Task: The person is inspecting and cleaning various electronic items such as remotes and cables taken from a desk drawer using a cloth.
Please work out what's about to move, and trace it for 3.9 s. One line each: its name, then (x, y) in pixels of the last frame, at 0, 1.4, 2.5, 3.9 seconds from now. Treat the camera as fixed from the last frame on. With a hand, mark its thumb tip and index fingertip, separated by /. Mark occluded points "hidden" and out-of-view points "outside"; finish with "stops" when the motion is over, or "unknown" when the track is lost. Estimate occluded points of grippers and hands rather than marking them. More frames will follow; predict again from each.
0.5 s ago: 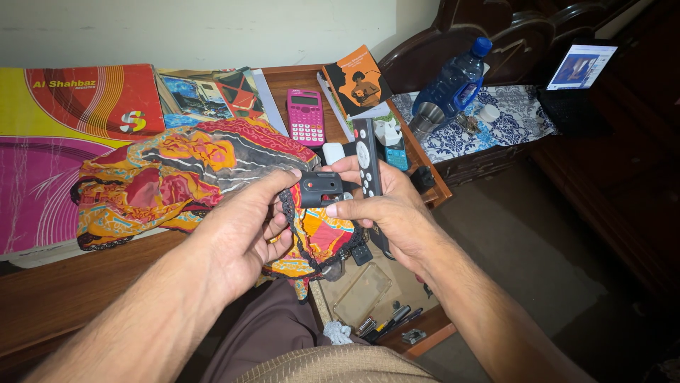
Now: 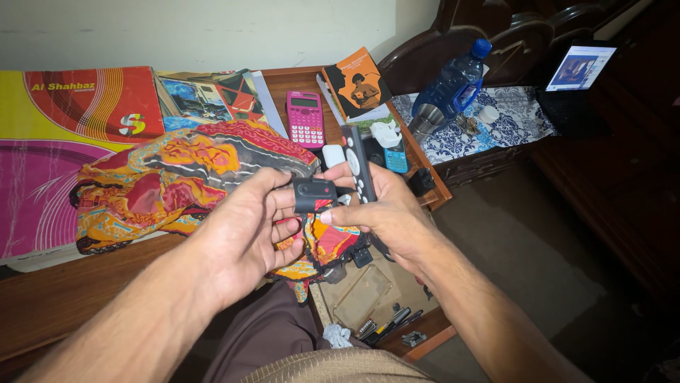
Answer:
black remote with white buttons: (359, 168) (367, 171) (387, 195) (408, 213)
small black gadget: (314, 195) (323, 196) (345, 189) (370, 226)
colorful patterned cloth: (200, 181) (200, 181) (204, 185) (221, 199)
left hand: (285, 175)/(308, 196) (271, 141)/(317, 194) (317, 189)/(324, 190) (382, 215)/(380, 220)
right hand: (327, 220)/(324, 181) (338, 218)/(332, 186) (368, 176)/(354, 186) (383, 205)/(380, 219)

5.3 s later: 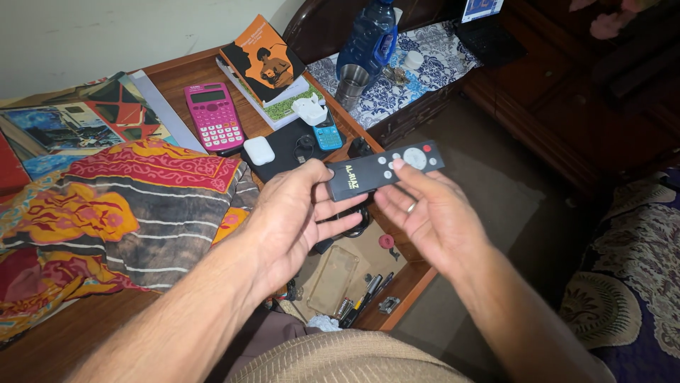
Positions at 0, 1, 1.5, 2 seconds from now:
black remote with white buttons: (385, 170) (339, 275) (368, 275) (332, 284)
colorful patterned cloth: (117, 226) (117, 226) (113, 238) (99, 245)
left hand: (329, 171)/(343, 177) (339, 310)/(330, 296) (268, 249)/(244, 206) (234, 250)/(214, 217)
right hand: (402, 167)/(400, 166) (346, 304)/(345, 306) (390, 287)/(387, 288) (356, 293)/(358, 292)

